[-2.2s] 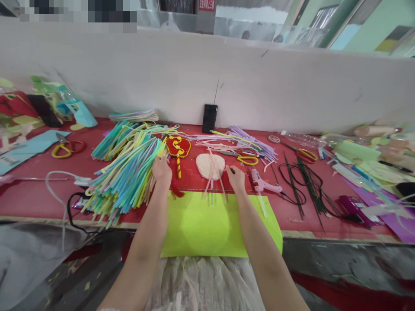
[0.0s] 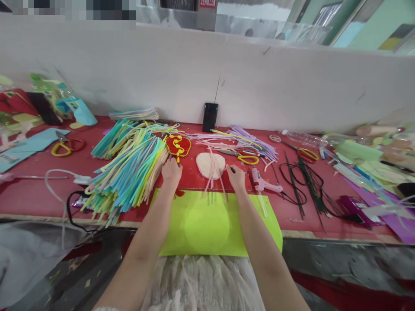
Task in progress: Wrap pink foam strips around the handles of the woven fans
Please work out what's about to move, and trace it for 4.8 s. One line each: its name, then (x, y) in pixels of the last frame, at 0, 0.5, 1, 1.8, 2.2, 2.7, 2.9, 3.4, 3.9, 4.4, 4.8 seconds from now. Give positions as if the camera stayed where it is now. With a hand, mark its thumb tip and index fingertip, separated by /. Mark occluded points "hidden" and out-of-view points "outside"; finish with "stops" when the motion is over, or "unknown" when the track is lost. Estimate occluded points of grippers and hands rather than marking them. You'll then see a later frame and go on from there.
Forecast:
left hand: (179, 164)/(176, 163) (175, 163)/(173, 160) (170, 163)/(168, 159) (175, 165)/(171, 163) (171, 161)/(169, 158) (169, 161)/(168, 157) (168, 163)/(165, 157) (163, 161)/(163, 157) (165, 161)/(163, 157) (167, 162)/(164, 158) (161, 161)/(160, 158)

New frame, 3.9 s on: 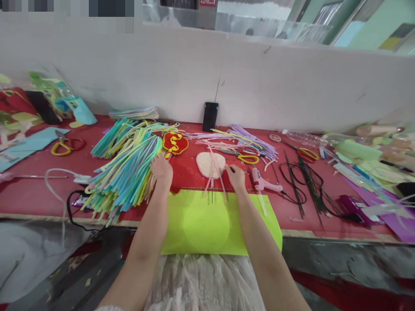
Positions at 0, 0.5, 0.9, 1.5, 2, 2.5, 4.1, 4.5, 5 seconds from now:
left hand: (165, 160)/(164, 157) (167, 161)/(164, 157) (161, 160)/(160, 158) (190, 163)/(184, 157) (188, 164)/(182, 159) (184, 162)/(177, 158) (172, 156)/(171, 153) (170, 155)/(168, 151) (169, 153)/(172, 151)

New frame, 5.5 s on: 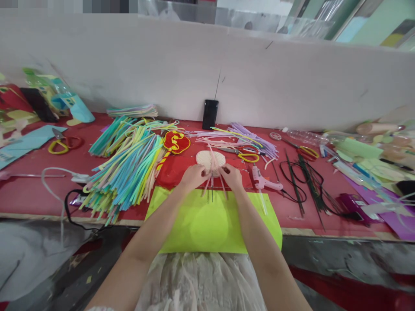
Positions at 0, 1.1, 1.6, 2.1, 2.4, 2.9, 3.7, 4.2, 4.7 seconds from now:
pink fuzzy strip: (210, 175) (198, 158) (186, 147) (202, 166) (222, 166) (224, 167) (203, 146) (200, 152) (198, 153)
pink fuzzy strip: (220, 173) (220, 174) (220, 174) (221, 175) (221, 175) (221, 175) (219, 174) (223, 172) (223, 160)
left hand: (211, 175)/(206, 177) (198, 159)/(197, 161) (182, 152)/(182, 157) (205, 165)/(202, 165) (213, 175)/(211, 176) (214, 176)/(215, 177) (204, 161)/(201, 162) (202, 161)/(199, 163) (200, 161)/(198, 162)
right hand: (219, 168)/(221, 171) (218, 170)/(221, 172) (218, 170)/(221, 172) (226, 162)/(221, 166) (231, 161)/(227, 163) (232, 162)/(232, 164) (217, 172)/(220, 173) (221, 170)/(221, 170) (227, 165)/(226, 163)

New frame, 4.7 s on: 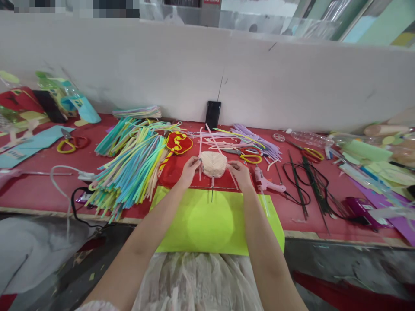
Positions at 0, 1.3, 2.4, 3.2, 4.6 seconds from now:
pink fuzzy strip: (200, 154) (202, 148) (225, 164) (230, 162) (228, 165)
pink fuzzy strip: (225, 161) (239, 157) (231, 158) stops
left hand: (202, 162)/(200, 162) (204, 162)/(201, 163) (204, 167)/(207, 160) (193, 159)/(197, 156) (209, 168)/(212, 161)
right hand: (228, 166)/(228, 164) (245, 165)/(242, 163) (222, 163)/(219, 167) (224, 162)/(220, 165) (228, 163)/(224, 166)

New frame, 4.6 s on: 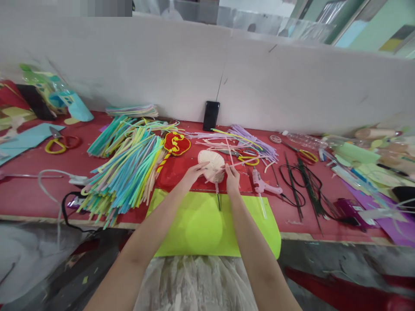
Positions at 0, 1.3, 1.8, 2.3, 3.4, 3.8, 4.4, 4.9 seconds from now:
pink and lilac woven fan: (212, 166) (223, 158) (222, 157) (221, 156) (198, 147) (202, 148) (216, 152) (218, 153)
left hand: (208, 171)/(211, 163) (196, 159)/(206, 164) (194, 157)/(203, 160) (198, 159)/(207, 166) (192, 156)/(193, 155) (194, 158)/(196, 156) (196, 157)/(208, 165) (202, 163)/(212, 169)
right hand: (227, 165)/(223, 168) (237, 163)/(231, 161) (235, 163)/(230, 161) (234, 163)/(229, 160) (238, 162)/(233, 164) (223, 165)/(221, 174) (224, 165)/(223, 173) (226, 164)/(225, 172)

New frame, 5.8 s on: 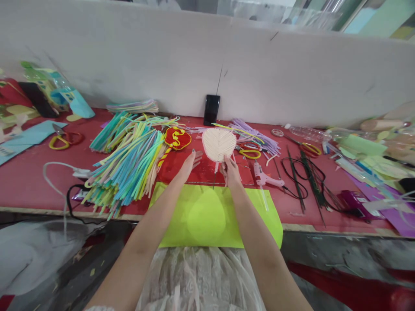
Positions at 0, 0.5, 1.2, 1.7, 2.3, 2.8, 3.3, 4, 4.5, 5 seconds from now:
pink and lilac woven fan: (219, 145) (219, 145) (219, 145) (220, 145) (219, 144) (216, 142) (222, 141) (249, 151) stops
pink fuzzy strip: (226, 166) (226, 166) (226, 166) (226, 166) (226, 166) (226, 155) (226, 156) (223, 153) stops
left hand: (194, 150)/(202, 153) (186, 147)/(195, 148) (198, 168)/(205, 160) (196, 167)/(203, 158) (196, 167)/(202, 156) (197, 166)/(202, 157) (205, 162)/(205, 160) (201, 159)/(203, 159) stops
right hand: (226, 156)/(226, 165) (226, 156)/(226, 165) (226, 156)/(226, 164) (226, 156)/(226, 165) (226, 156)/(225, 165) (223, 157)/(221, 167) (226, 158)/(224, 166) (226, 161)/(230, 168) (223, 162)/(228, 169) (223, 164)/(229, 170)

